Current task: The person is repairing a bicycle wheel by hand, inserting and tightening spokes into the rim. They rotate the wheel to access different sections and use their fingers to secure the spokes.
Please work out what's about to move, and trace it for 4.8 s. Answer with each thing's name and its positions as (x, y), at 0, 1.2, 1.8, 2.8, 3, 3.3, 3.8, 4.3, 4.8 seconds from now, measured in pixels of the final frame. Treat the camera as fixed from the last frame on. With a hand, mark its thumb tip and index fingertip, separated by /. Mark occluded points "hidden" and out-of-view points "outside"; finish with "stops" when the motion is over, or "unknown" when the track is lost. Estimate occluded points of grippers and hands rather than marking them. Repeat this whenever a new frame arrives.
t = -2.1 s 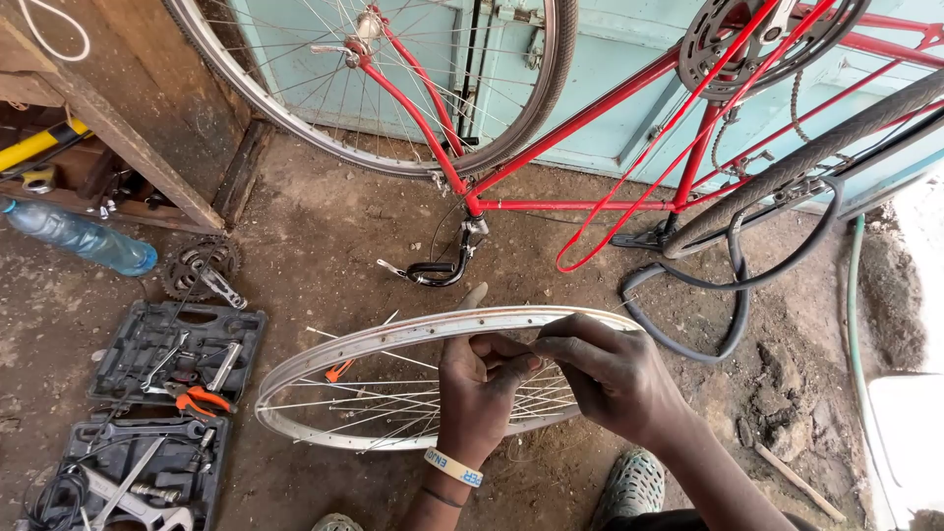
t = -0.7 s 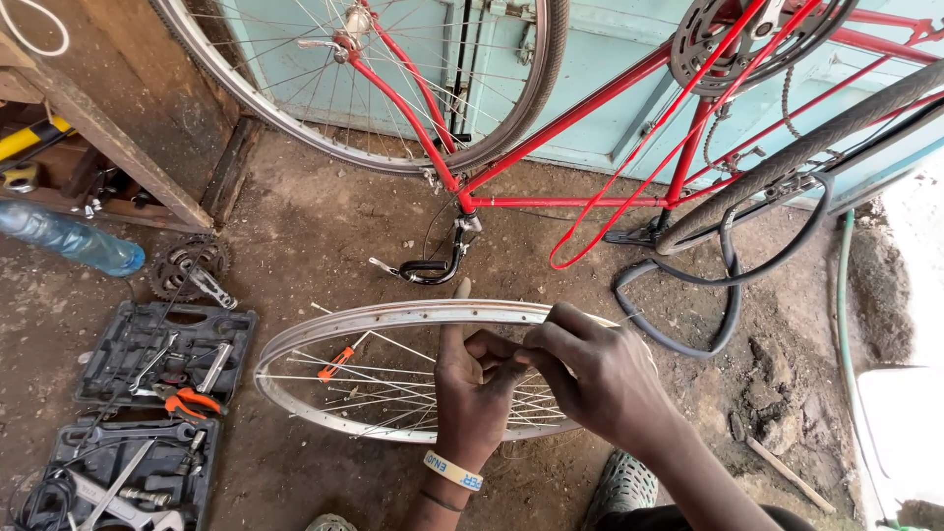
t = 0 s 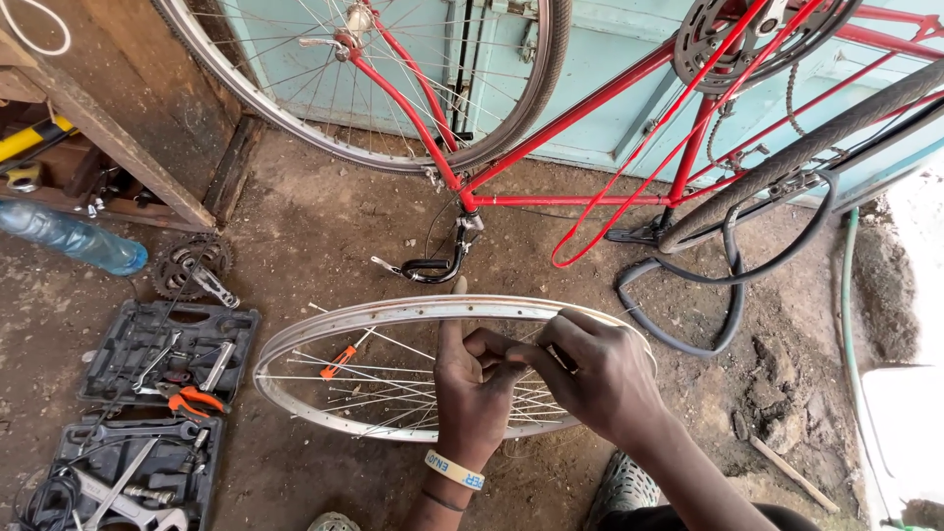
silver spoked bicycle wheel without tire: (453, 369) (450, 362) (463, 351) (459, 351) (452, 356) (433, 370) (456, 372) (504, 394) (476, 378)
left hand: (531, 353)/(462, 281) (516, 345)/(484, 325) (444, 315)/(436, 299) (489, 329)/(482, 336) (523, 341)/(516, 319) (511, 350)/(525, 365) (512, 356)/(533, 361) (524, 362)/(544, 361) (521, 345)/(530, 359)
right hand: (518, 348)/(546, 359) (551, 335)/(560, 296) (564, 315)/(563, 291) (560, 318)/(558, 294) (549, 328)/(544, 302) (533, 346)/(535, 315) (558, 345)/(547, 329) (542, 342)/(542, 344) (554, 380)/(576, 356)

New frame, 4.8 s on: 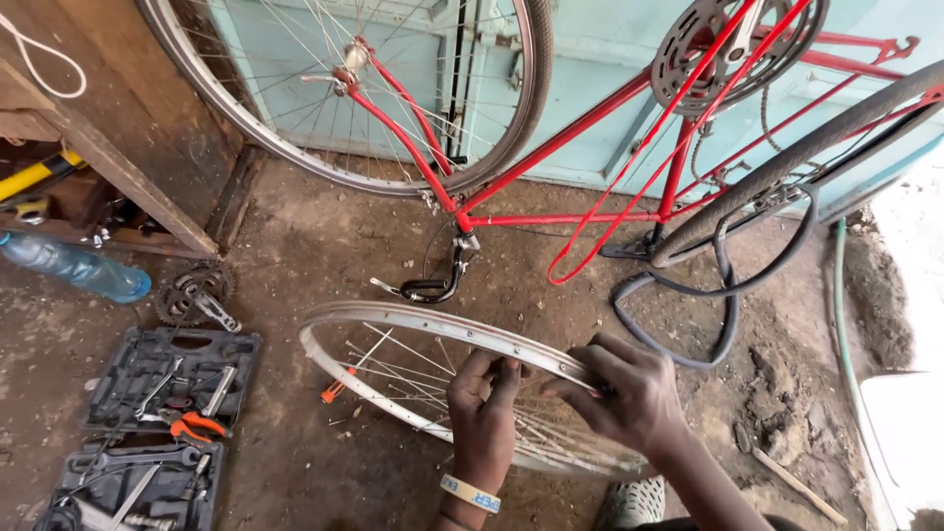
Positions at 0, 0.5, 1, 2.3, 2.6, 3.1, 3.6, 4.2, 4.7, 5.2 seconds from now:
silver spoked bicycle wheel without tire: (472, 392) (466, 383) (467, 375) (457, 386) (451, 386) (424, 387) (459, 393) stops
left hand: (515, 359)/(524, 373) (514, 361)/(506, 354) (486, 362)/(484, 352) (485, 365)/(488, 363) (477, 362)/(487, 367) (483, 368)/(487, 369) (501, 374)/(490, 359) (489, 376)/(486, 368) (506, 378)/(473, 385) (499, 376)/(492, 381)
right hand: (546, 391)/(567, 368) (545, 370)/(573, 349) (549, 365)/(583, 346) (569, 360)/(589, 341) (561, 359)/(581, 339) (561, 372)/(576, 356) (574, 368)/(593, 350) (575, 368)/(593, 348) (567, 377)/(589, 355) (573, 371)/(591, 347)

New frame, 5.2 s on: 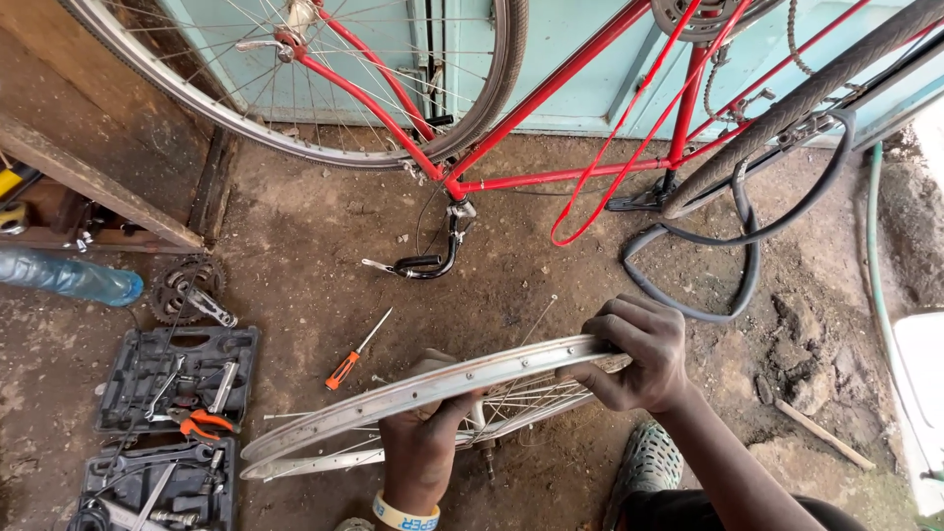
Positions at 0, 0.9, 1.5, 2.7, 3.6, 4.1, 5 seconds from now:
silver spoked bicycle wheel without tire: (440, 406) (442, 400) (444, 400) (461, 413) (459, 417) (459, 415) (475, 404)
left hand: (483, 381)/(476, 387) (472, 377)/(474, 367) (477, 375)/(470, 366) (479, 380)/(466, 381) (482, 381)/(460, 390) (481, 377)/(461, 389) (486, 373)/(460, 380)
right hand: (564, 377)/(586, 342) (565, 370)/(588, 340) (561, 368)/(586, 336) (487, 407)/(487, 431) (488, 406)/(488, 435) (491, 403)/(487, 422) (512, 380)/(492, 405)

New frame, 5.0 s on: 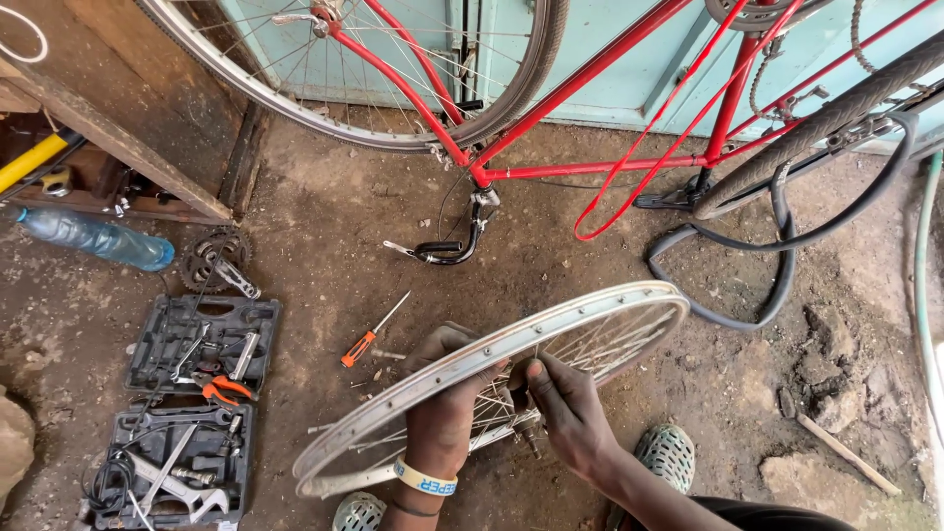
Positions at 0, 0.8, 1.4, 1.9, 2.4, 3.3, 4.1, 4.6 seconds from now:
silver spoked bicycle wheel without tire: (491, 389) (498, 386) (497, 390) (497, 392) (498, 391) (500, 393) (481, 429) (498, 434)
left hand: (504, 359)/(478, 365) (507, 358)/(514, 343) (515, 356)/(517, 346) (517, 360)/(517, 356) (513, 358)/(518, 351) (524, 358)/(539, 366) (535, 359)/(559, 367) (551, 360)/(570, 366)
right hand: (531, 368)/(508, 392) (547, 362)/(525, 387) (547, 359)/(527, 386) (546, 360)/(529, 389) (547, 359)/(529, 390) (556, 357)/(530, 369) (558, 359)/(570, 357) (582, 368)/(595, 368)

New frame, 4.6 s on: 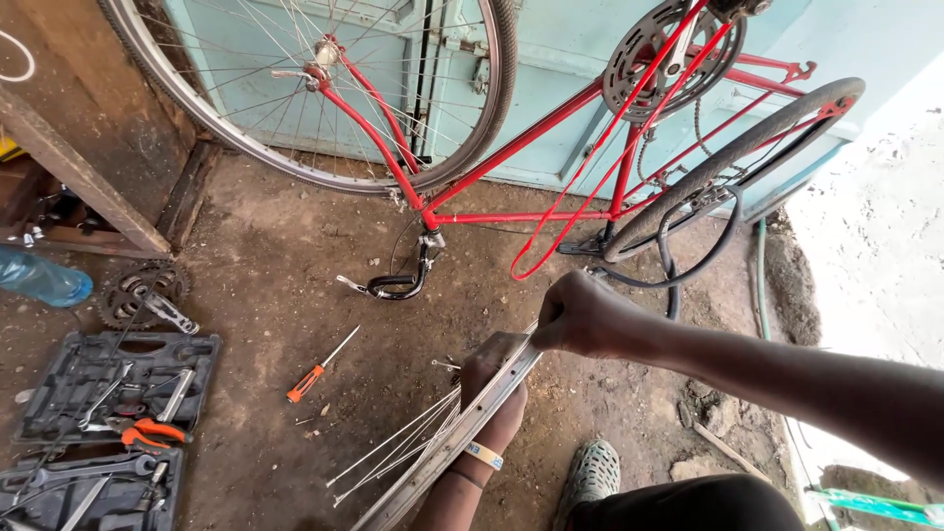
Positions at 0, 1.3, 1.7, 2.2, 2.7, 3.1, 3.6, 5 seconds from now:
silver spoked bicycle wheel without tire: (479, 409) (466, 384) (479, 365) (487, 355) stops
left hand: (518, 346)/(534, 349) (510, 337)/(509, 331) (507, 335)/(496, 328) (514, 331)/(508, 322) (510, 332)/(509, 321) (503, 332)/(501, 330) (509, 330)/(510, 321) (510, 333)/(515, 331)
right hand: (544, 348)/(554, 345) (544, 325)/(551, 292) (537, 319)/(546, 291) (540, 318)/(550, 290) (533, 321)/(546, 293) (534, 317)/(544, 293) (536, 317)/(549, 289) (543, 320)/(548, 299)

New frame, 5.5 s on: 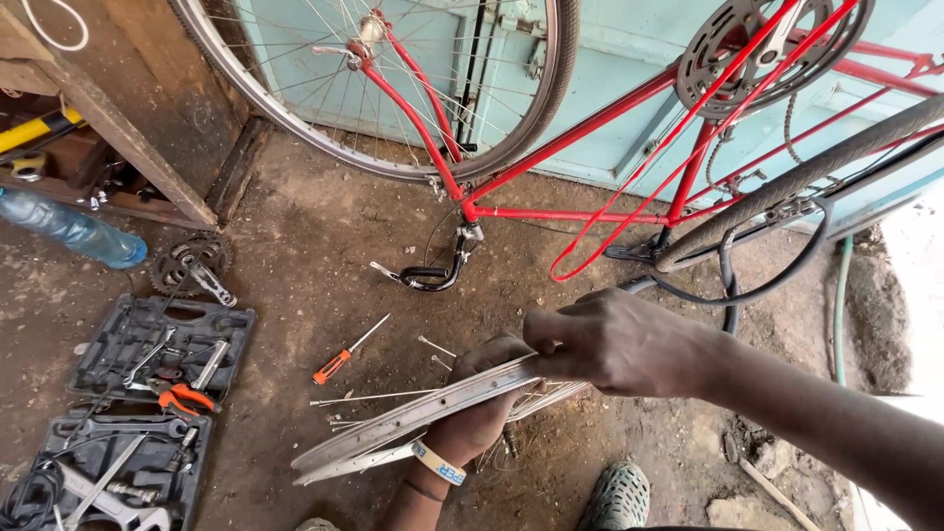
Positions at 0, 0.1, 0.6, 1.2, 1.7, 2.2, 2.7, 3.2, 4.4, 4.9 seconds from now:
silver spoked bicycle wheel without tire: (472, 398) (470, 392) (469, 401) (460, 404) (463, 402) (462, 404) (461, 405) (458, 405) (461, 379) (500, 353)
left hand: (545, 374)/(543, 374) (544, 370)/(544, 365) (556, 391)/(553, 384) (551, 387)/(542, 378) (551, 392)/(542, 381) (554, 397)/(546, 386) (553, 405)/(544, 388) (551, 394)/(541, 390) (521, 399)/(514, 391) (483, 343)/(477, 346)
right hand: (523, 371)/(490, 352) (548, 337)/(528, 354) (575, 388)/(573, 387) (559, 383)/(549, 377) (547, 392)/(551, 388) (542, 395)/(560, 402) (530, 415)/(558, 388) (532, 394)/(578, 422) (571, 304)/(584, 278) (576, 308)/(607, 298)

